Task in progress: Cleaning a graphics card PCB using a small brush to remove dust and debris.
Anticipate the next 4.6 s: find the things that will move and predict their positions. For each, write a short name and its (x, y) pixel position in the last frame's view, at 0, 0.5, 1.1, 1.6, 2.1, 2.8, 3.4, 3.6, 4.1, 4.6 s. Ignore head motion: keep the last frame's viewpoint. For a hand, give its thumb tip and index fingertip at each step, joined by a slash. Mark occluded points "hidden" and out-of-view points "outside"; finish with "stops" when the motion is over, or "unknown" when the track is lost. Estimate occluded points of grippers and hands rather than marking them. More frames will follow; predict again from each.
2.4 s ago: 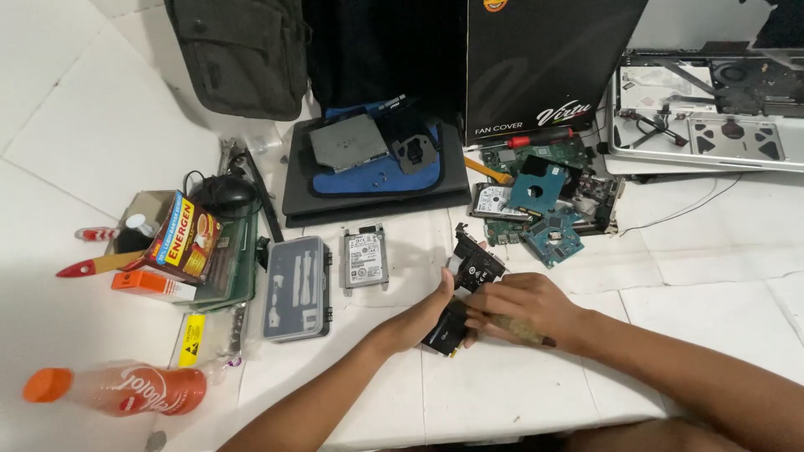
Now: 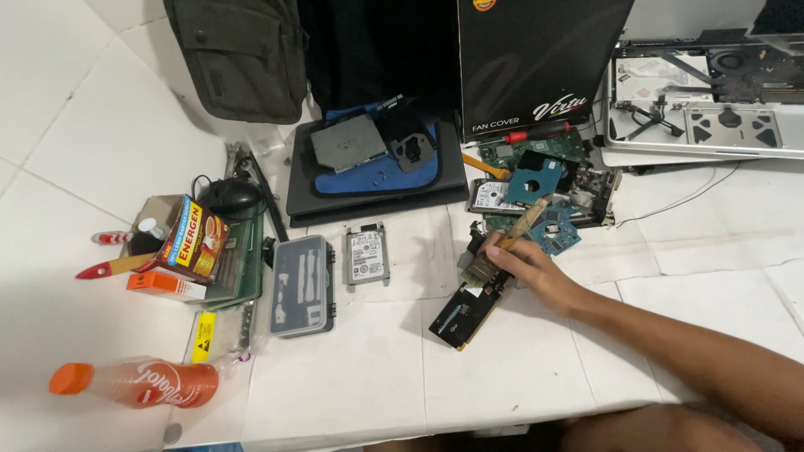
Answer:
black graphics card: (470, 298) (471, 300) (474, 271) (471, 285) (421, 247) (460, 272) (464, 295) stops
small worn wooden-handled brush: (505, 244) (507, 244) (532, 226) (511, 240) (539, 235) (497, 328) (519, 254) (495, 305) (521, 250) (494, 323)
right hand: (484, 245)/(483, 271) (485, 246)/(481, 272) (517, 229)/(498, 234) (507, 235)/(477, 243) (510, 237)/(497, 251) (475, 311)/(476, 305) (493, 271)/(496, 266) (476, 300)/(476, 291) (489, 264)/(495, 255) (473, 305)/(470, 295)

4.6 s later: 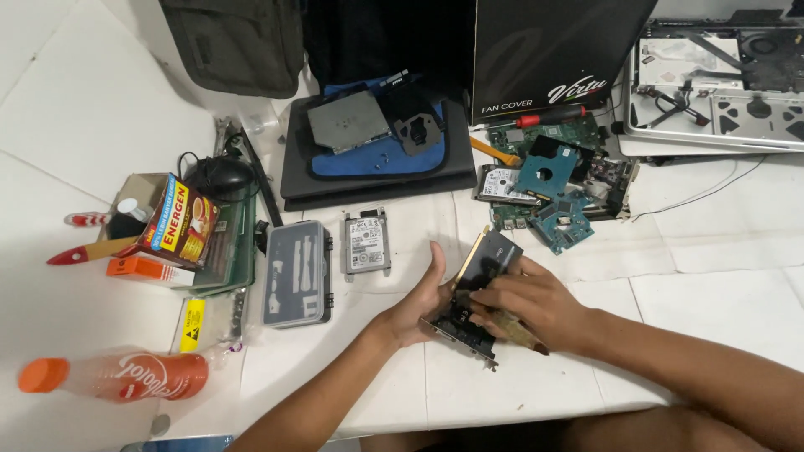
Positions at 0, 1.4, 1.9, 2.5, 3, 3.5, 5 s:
black graphics card: (475, 293) (477, 295) (476, 290) (468, 270) (469, 274) (470, 281) (480, 303)
small worn wooden-handled brush: (504, 323) (523, 311) (549, 251) (505, 317) (540, 248) (495, 254) (496, 275)
left hand: (430, 252)/(493, 273) (429, 249)/(510, 274) (450, 247)/(506, 259) (457, 244)/(487, 251) (455, 243)/(492, 259) (482, 273)/(473, 234) (509, 315)/(499, 250)
right hand: (482, 303)/(479, 292) (486, 301)/(482, 288) (504, 262)/(503, 254) (481, 317)/(475, 304) (502, 264)/(504, 259) (479, 285)/(514, 276) unknown

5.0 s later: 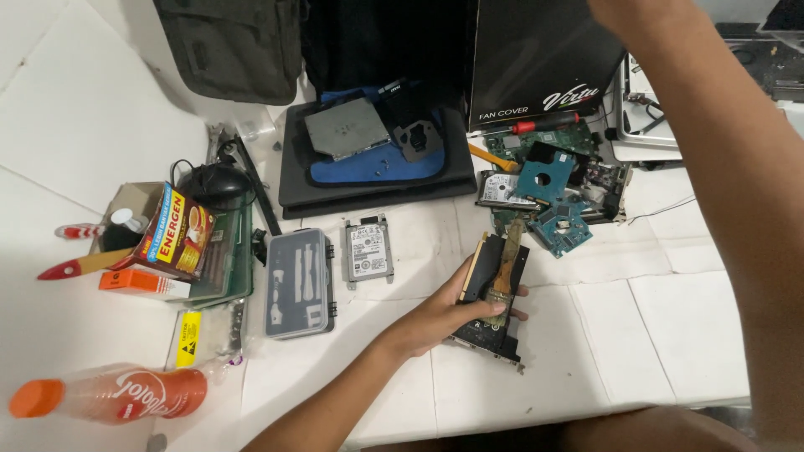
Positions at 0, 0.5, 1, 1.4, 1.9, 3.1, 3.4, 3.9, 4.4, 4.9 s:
black graphics card: (490, 299) (486, 289) (486, 281) (465, 277) (447, 269) (449, 273) (443, 267) (446, 264) (443, 265) (442, 258)
small worn wooden-handled brush: (505, 271) (500, 258) (506, 255) (508, 286) (518, 307) (522, 277) (529, 267) (515, 324) (546, 260) (536, 293)
left hand: (521, 310)/(505, 246) (486, 307)/(502, 239) (497, 300)/(495, 240) (462, 222)/(485, 247) (442, 242)/(467, 235) (452, 250)/(458, 250) (444, 246)/(452, 244) (443, 242)/(451, 241) (439, 240)/(449, 240) (434, 233)/(448, 235)

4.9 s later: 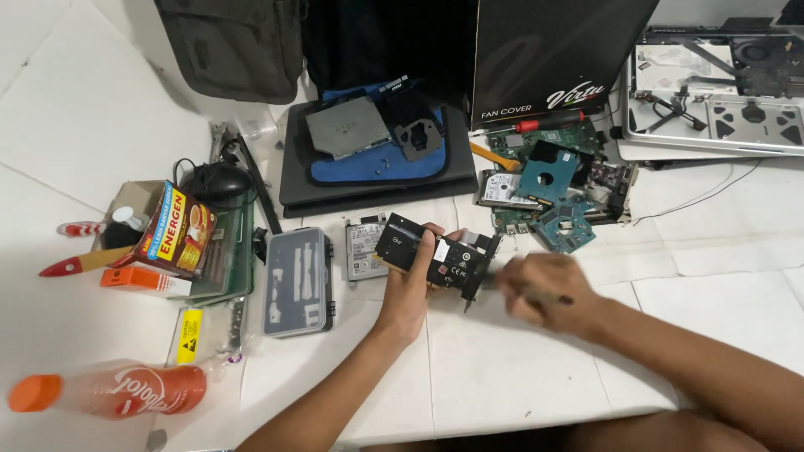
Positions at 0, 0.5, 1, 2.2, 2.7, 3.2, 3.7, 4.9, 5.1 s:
black graphics card: (436, 256) (432, 253) (438, 257) (453, 273) (458, 274) (459, 279) (458, 278) (455, 272) (449, 270)
small worn wooden-handled brush: (530, 291) (519, 282) (527, 273) (526, 269) (513, 309) (521, 301) (524, 300) (519, 327) (532, 289)
left hand: (428, 231)/(443, 233) (422, 231)/(437, 233) (432, 235)/(445, 237) (451, 250)/(468, 252) (452, 251)/(475, 254) (456, 257)/(482, 258) (454, 257)/(482, 259) (453, 254)/(475, 256) (450, 252)/(472, 255)
right hand: (495, 296)/(500, 285) (498, 281)/(496, 276) (504, 272)/(500, 266) (503, 266)/(505, 258) (488, 302)/(487, 295) (492, 292)/(493, 286) (495, 291)/(490, 282) (476, 316)/(480, 297) (494, 279)/(502, 268)

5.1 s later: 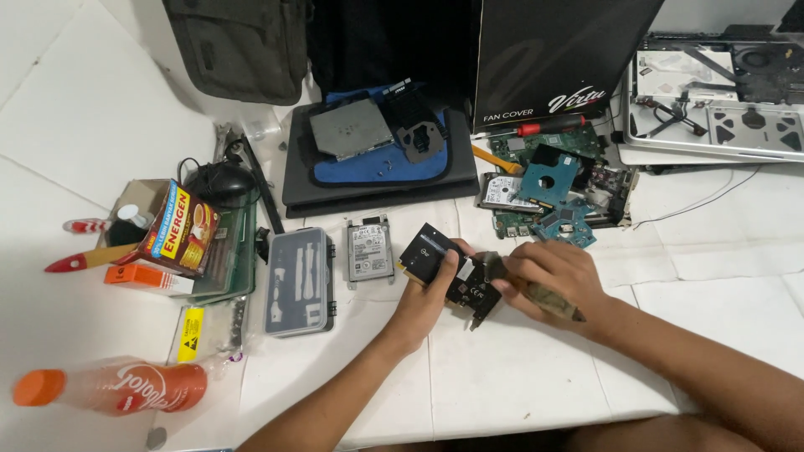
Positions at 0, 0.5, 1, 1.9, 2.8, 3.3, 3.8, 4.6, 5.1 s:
black graphics card: (452, 271) (449, 271) (452, 270) (445, 262) (448, 263) (451, 270) (462, 269) (463, 281) (467, 277)
small worn wooden-handled brush: (535, 291) (524, 311) (538, 273) (526, 300) (513, 326) (538, 274) (512, 331) (537, 279) (518, 343)
left hand: (454, 254)/(474, 257) (450, 254)/(471, 258) (446, 249)/(469, 255) (429, 241)/(452, 241) (435, 242)/(457, 243) (437, 247)/(467, 247) (445, 253)/(474, 249) (449, 257)/(480, 257) (455, 258)/(481, 257)
right hand: (497, 281)/(505, 270) (486, 301)/(495, 296) (503, 266)/(515, 264) (492, 289)/(496, 287) (477, 315)/(482, 307) (503, 269)/(508, 263) (478, 327)/(479, 310) (496, 273)/(502, 262) (476, 335)/(479, 320)

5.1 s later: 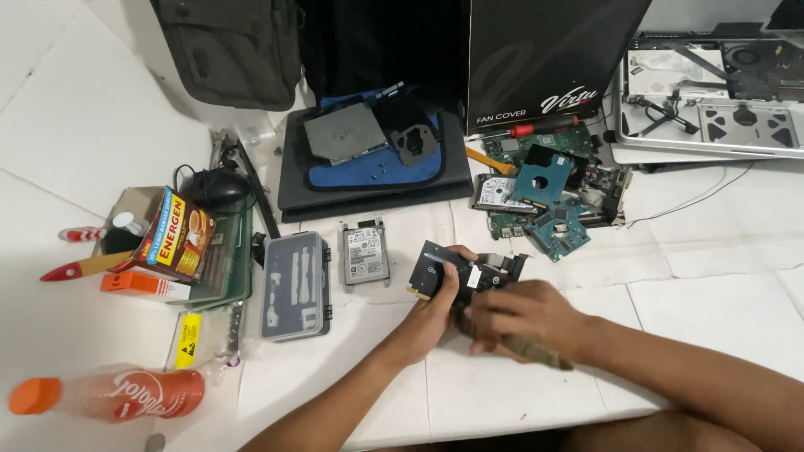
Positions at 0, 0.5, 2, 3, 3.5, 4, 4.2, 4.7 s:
black graphics card: (464, 279) (460, 284) (444, 266) (434, 263) (434, 266) (439, 263) (441, 267) (475, 266)
small worn wooden-handled brush: (515, 344) (531, 294) (516, 322) (518, 318) (533, 275) (517, 319) (534, 269) (548, 277)
left hand: (451, 260)/(477, 258) (449, 261)/(476, 259) (420, 245)/(454, 231) (406, 239)/(437, 223) (408, 241)/(437, 224) (412, 240)/(443, 225) (422, 242)/(449, 229) (477, 277)/(475, 267)
right hand: (473, 337)/(476, 321) (486, 291)/(489, 273) (482, 317)/(484, 311) (482, 312)/(492, 313) (498, 267)/(508, 270) (480, 311)/(481, 301) (498, 264)/(502, 256) (507, 271)/(515, 245)

